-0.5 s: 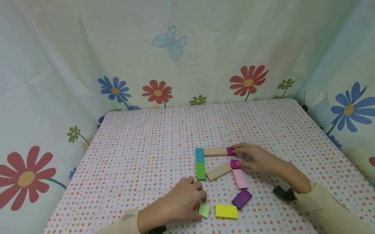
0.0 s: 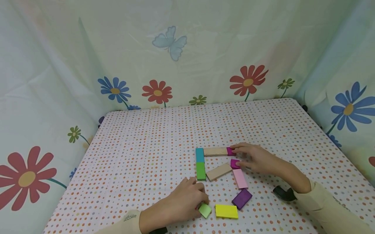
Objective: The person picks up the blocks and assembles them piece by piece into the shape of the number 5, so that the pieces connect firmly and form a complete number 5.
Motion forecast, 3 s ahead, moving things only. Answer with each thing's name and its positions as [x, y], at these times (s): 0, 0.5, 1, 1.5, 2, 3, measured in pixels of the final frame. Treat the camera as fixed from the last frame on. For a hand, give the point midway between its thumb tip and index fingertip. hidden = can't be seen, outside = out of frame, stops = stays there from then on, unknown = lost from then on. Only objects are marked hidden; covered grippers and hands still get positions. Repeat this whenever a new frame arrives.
left hand: [213, 211] [216, 214] [211, 204] [203, 205] [209, 205] [209, 205]

